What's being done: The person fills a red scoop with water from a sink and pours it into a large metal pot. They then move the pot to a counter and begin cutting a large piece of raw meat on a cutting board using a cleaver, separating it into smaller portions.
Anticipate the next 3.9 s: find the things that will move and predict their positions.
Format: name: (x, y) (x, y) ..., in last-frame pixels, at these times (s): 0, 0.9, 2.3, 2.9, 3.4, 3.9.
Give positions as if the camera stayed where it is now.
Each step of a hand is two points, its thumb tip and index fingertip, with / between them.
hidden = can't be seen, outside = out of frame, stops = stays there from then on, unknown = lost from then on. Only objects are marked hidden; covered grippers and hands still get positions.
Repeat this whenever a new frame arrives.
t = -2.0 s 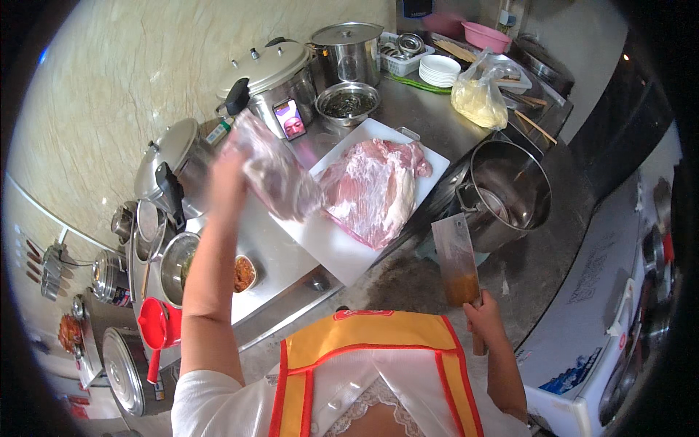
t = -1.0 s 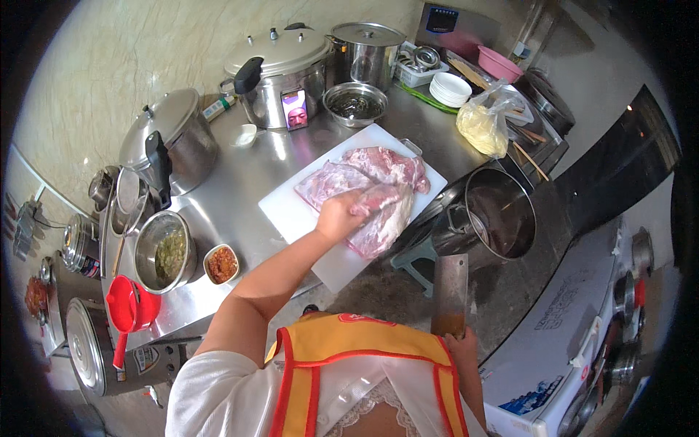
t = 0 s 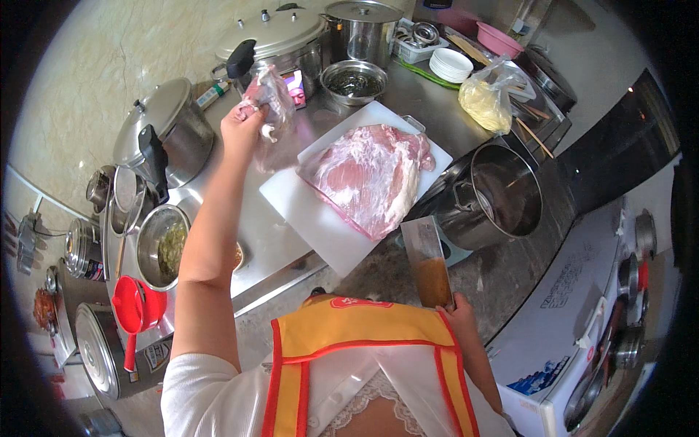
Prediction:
steel cleaver with wooden handle: (427, 262) (387, 234) (348, 230) (341, 235) (339, 236) (311, 202)
smaller piece of raw meat: (271, 115) (300, 206) (299, 205) (296, 201) stops
left hand: (263, 110)/(263, 104) (325, 251)/(325, 231) (321, 248)/(316, 231) stops
right hand: (439, 307)/(447, 302) (406, 281)/(417, 273) (371, 277)/(382, 268) (367, 280)/(377, 272) (366, 279)/(376, 273) (337, 238)/(346, 232)

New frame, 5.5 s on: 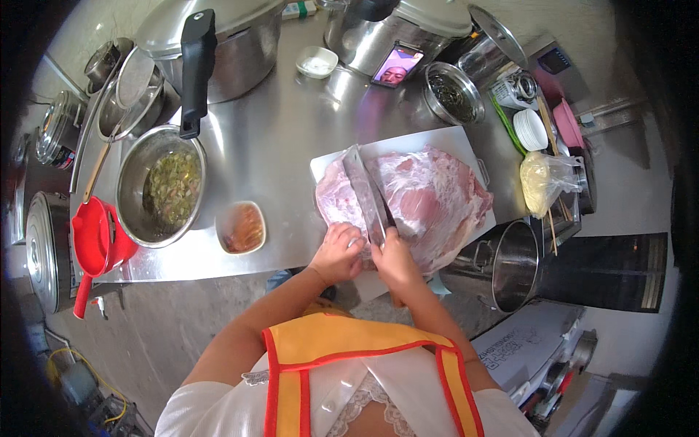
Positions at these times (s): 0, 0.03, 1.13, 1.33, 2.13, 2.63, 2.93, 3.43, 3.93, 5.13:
steel cleaver with wooden handle: (365, 197) (360, 184) (391, 236) (388, 253) (374, 235) (387, 218) (391, 226) (372, 212) (353, 171) (381, 237)
left hand: (355, 258)/(363, 241) (356, 258)/(363, 241) (355, 252)/(356, 238) (355, 251)/(354, 237) (352, 251)/(354, 238) (339, 253)/(344, 241) (338, 253)/(342, 243) (343, 252)/(347, 240) (345, 254)/(351, 240) (346, 211)/(326, 187)
right hand: (373, 242)/(385, 236) (371, 234)/(381, 229) (401, 284)/(410, 279) (400, 305)/(411, 301) (381, 283)/(389, 279) (393, 260)/(399, 260) (395, 273)/(403, 272) (376, 256)/(386, 253) (361, 212)/(368, 209) (390, 282)/(399, 278)

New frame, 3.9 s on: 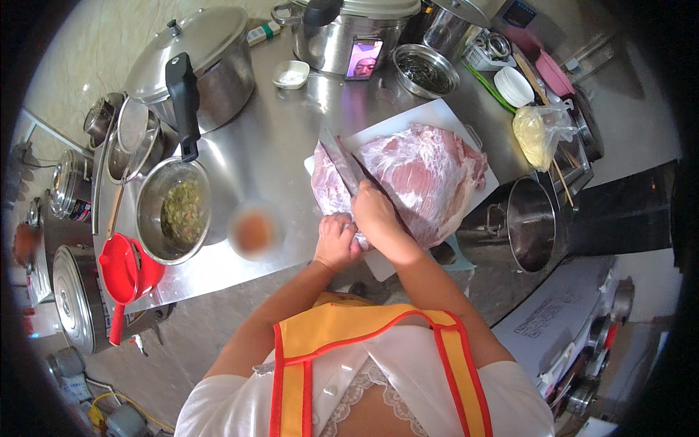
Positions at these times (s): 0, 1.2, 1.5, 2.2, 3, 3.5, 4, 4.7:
steel cleaver with wooden handle: (342, 162) (379, 215) (396, 208) (394, 201) (369, 220) (355, 198) (346, 197) (335, 190)
smaller piece of raw meat: (333, 186) (340, 185) (343, 189) (349, 191) (348, 186) (344, 187) stops
left hand: (353, 241)/(354, 226) (345, 200)/(322, 182) (332, 199)/(304, 187) (340, 203)/(332, 203) (353, 230)/(349, 219) stops
right hand: (358, 197)/(365, 194) (398, 256)/(408, 252) (408, 252)/(416, 250) (412, 242)/(421, 239) (396, 266)/(405, 264) (386, 241)/(392, 239) (381, 242)/(387, 239) (369, 226)/(374, 223)

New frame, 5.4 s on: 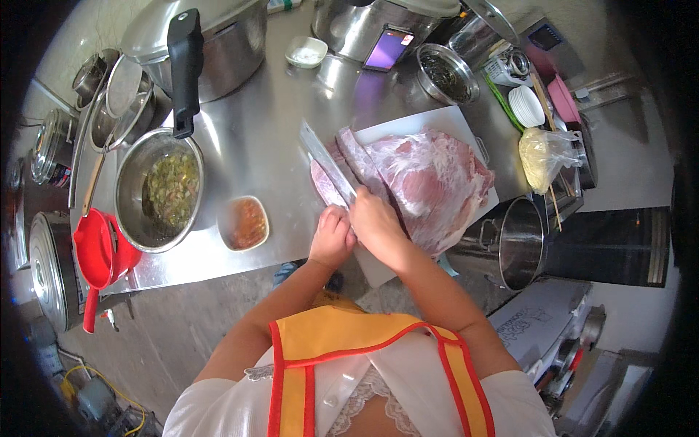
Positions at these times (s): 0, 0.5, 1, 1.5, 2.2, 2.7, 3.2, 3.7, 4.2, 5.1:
steel cleaver with wooden handle: (328, 163) (355, 130) (431, 246) (436, 255) (446, 239) (470, 228) (520, 280) (522, 294) (513, 217) (488, 234)
smaller piece of raw meat: (342, 175) (352, 194) (357, 187) (362, 182) (363, 168) (414, 176) (535, 219) (504, 231) hidden hidden
left hand: (349, 231)/(350, 218) (337, 218)/(335, 209) (337, 195)/(335, 191) (336, 169)/(351, 154) (325, 131)/(353, 122) (409, 146)/(405, 134) (542, 205)/(534, 199) (501, 243)/(499, 241) (388, 237)/(392, 229) (344, 185)/(347, 177)
right hand: (357, 205)/(362, 202) (379, 185)/(387, 183) (426, 296)/(433, 299) (425, 306)/(429, 311) (434, 290)/(439, 296) (475, 276)/(478, 276) (507, 306)/(506, 307) (508, 318)/(508, 317) (509, 257)/(509, 252) (488, 259)/(484, 266)

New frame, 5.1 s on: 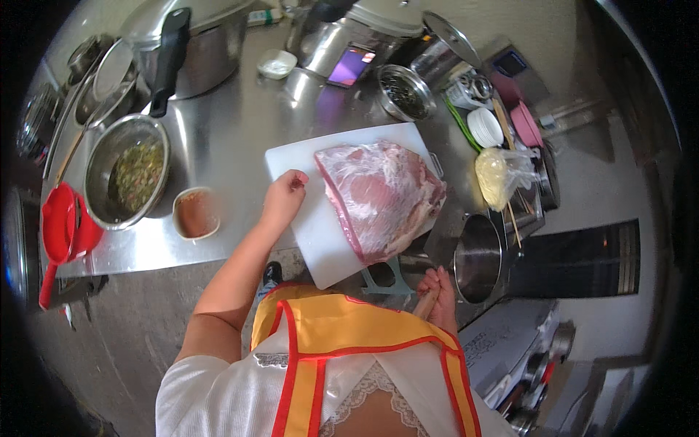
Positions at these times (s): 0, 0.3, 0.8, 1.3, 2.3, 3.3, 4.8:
steel cleaver with wooden handle: (441, 243) (448, 242) (433, 206) (423, 189) (420, 209) (395, 210) (345, 134)
large slab of raw meat: (380, 197) (379, 195) (367, 194) (364, 196) (380, 196) stops
left hand: (299, 188)/(302, 181) (320, 165)/(321, 154) (345, 149)/(321, 150) (335, 158)/(321, 149) (361, 224)/(366, 208) (368, 210)/(371, 193) (370, 228)/(369, 207)
right hand: (441, 267)/(438, 275) (434, 273)/(426, 261) (415, 240)/(414, 229) (410, 227)/(410, 216) (431, 254)/(434, 253) (416, 254)/(421, 251) (367, 167)/(368, 167)

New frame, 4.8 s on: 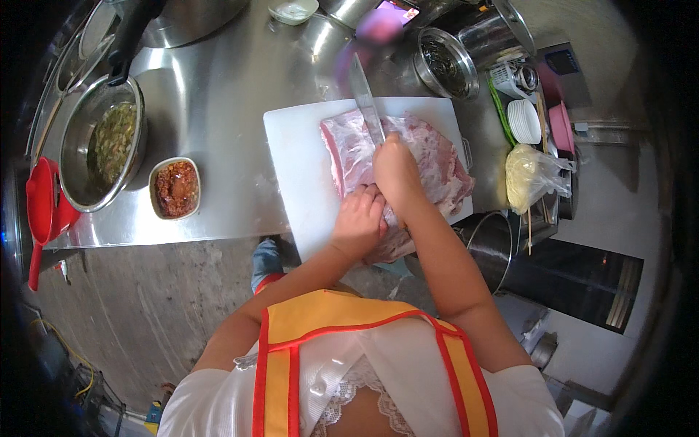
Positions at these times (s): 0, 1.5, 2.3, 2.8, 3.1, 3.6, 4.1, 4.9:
steel cleaver with wooden handle: (367, 101) (408, 216) (398, 237) (418, 287) (404, 236) (397, 207) (383, 159) (390, 157)
large slab of raw meat: (391, 175) (403, 181) (400, 183) (400, 187) (407, 189) (403, 183) (403, 174) (399, 178)
left hand: (379, 218)/(383, 195) (373, 228)/(380, 211) (367, 230)/(375, 212) (357, 226)/(365, 209) (364, 227)/(371, 210) (366, 212)/(374, 192) (368, 220)/(377, 200) (361, 215)/(366, 195)
right hand: (388, 145)/(388, 144) (420, 262)/(423, 262) (411, 279)/(412, 283) (431, 318)/(434, 319) (415, 285)/(420, 286) (409, 256)/(416, 256) (397, 206)/(402, 206) (407, 204)/(410, 202)

